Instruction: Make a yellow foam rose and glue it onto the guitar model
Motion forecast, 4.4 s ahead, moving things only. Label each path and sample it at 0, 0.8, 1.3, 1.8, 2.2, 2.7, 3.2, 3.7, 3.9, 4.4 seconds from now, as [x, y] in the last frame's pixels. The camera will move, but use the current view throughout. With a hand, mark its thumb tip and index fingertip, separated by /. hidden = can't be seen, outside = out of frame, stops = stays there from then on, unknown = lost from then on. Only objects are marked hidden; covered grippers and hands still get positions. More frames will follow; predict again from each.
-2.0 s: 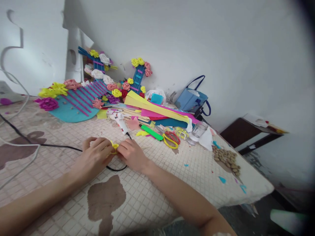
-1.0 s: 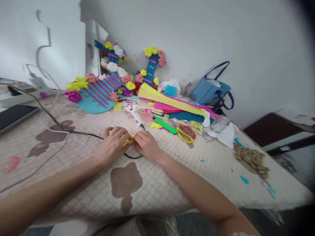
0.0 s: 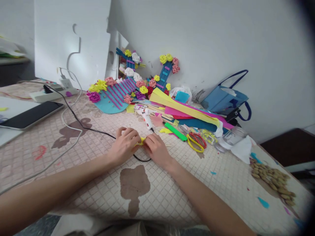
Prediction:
white hot glue gun: [146, 118] [146, 118] [146, 118] [146, 118] [146, 117] [160, 121] [161, 146] [157, 148] stops
long wooden skewer: hidden [146, 144] [167, 135] [166, 131] [164, 132] [162, 133] [160, 134] stops
left hand: [140, 143]/[140, 144] [137, 142]/[138, 144] [136, 142]/[137, 145] [133, 141]/[133, 144] [133, 143]/[134, 144] stops
right hand: [144, 144]/[143, 146] [155, 147]/[157, 148] [176, 142]/[177, 144] [169, 135]/[169, 136] [150, 126]/[152, 121] [156, 125]/[156, 129] [158, 154]/[156, 151] [154, 155]/[151, 148] stops

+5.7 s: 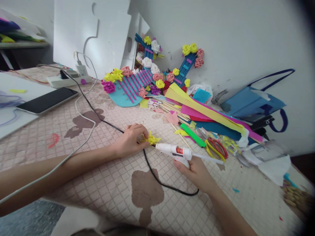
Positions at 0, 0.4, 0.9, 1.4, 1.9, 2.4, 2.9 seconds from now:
yellow foam flower: [152, 139] [151, 139] [151, 136] [143, 122] [145, 126] [154, 137] [174, 149]
white hot glue gun: [178, 152] [184, 144] [180, 133] [158, 106] [157, 107] [158, 110] [158, 110]
long wooden skewer: [183, 138] hidden hidden hidden hidden [175, 127] [188, 142]
left hand: [148, 143]/[147, 139] [148, 143]/[150, 132] [146, 139]/[149, 127] [138, 127]/[139, 114] [141, 130]/[142, 116] [149, 141]/[153, 125] [168, 153]/[176, 137]
right hand: [174, 162]/[170, 154] [182, 154]/[180, 160] [176, 139]/[174, 138] [156, 112]/[157, 110] [158, 114]/[161, 110] [178, 131]/[178, 125] [192, 137]/[189, 135]

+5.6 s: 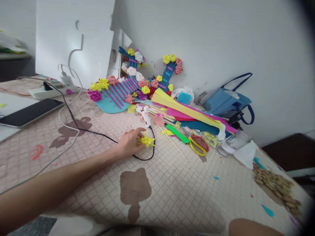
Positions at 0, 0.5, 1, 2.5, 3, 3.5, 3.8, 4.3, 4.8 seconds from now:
long yellow foam strips: [184, 109] [184, 109] [184, 109] [179, 112] [179, 109] [182, 104] [181, 99] [188, 100] [188, 100]

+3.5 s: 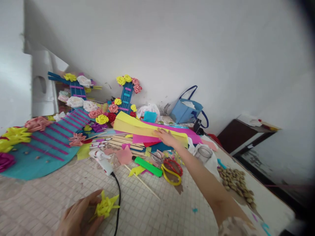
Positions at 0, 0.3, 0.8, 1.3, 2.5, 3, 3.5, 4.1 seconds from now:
white tissue: [213, 165] [213, 165] [213, 165] [213, 165] [213, 165] [214, 147] [211, 151] [214, 161]
right hand: [161, 140]/[154, 132] [161, 129]/[157, 124] [166, 141]/[163, 143] [159, 154]/[158, 159] [195, 175]/[192, 173] [216, 148]/[216, 147] [210, 153]/[213, 149] [161, 175]/[155, 173]

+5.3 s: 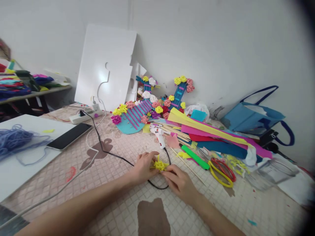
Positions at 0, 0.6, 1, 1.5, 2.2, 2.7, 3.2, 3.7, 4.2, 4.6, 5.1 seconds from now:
long wooden skewer: [188, 167] [188, 167] [188, 167] [188, 167] [188, 167] [185, 163] [185, 164] [181, 165] [180, 166] [179, 166] [167, 184]
left hand: [156, 170]/[159, 156] [159, 172]/[160, 157] [159, 171]/[160, 156] [156, 166]/[158, 152] [151, 156]/[152, 152] [152, 160]/[152, 160] [152, 162]/[153, 163] [155, 167]/[154, 166] [154, 158]/[155, 157] [154, 166]/[152, 165] [150, 168]/[152, 164]
right hand: [169, 180]/[161, 175] [170, 180]/[162, 175] [169, 179]/[162, 174] [191, 165]/[186, 162] [208, 158]/[207, 158] [189, 166]/[189, 167] [186, 167]/[183, 164] [181, 168]/[179, 171] [181, 169]/[178, 171] [180, 170]/[176, 167] [166, 183]/[165, 182]

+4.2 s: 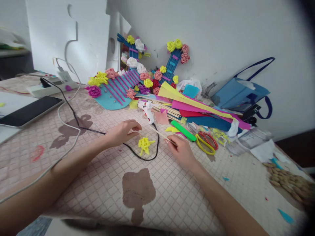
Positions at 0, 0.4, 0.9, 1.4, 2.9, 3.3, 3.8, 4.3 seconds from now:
yellow foam flower: [145, 144] [145, 144] [144, 144] [146, 143] [152, 141] stops
long wooden skewer: [167, 139] [168, 138] [152, 156] [152, 157] [156, 155] [160, 151] [162, 144] [163, 145]
left hand: [140, 133]/[141, 131] [140, 139]/[137, 140] [135, 142]/[138, 139] [136, 140]/[139, 136] [150, 146]/[149, 148] [148, 146]/[148, 148] [147, 145]/[148, 147] [147, 143]/[147, 146]
right hand: [168, 142]/[166, 143] [167, 142]/[163, 140] [152, 155]/[152, 154] [155, 151]/[153, 152] [155, 148]/[156, 149] [157, 149]/[158, 146] [163, 147]/[161, 150] [163, 149]/[156, 144]

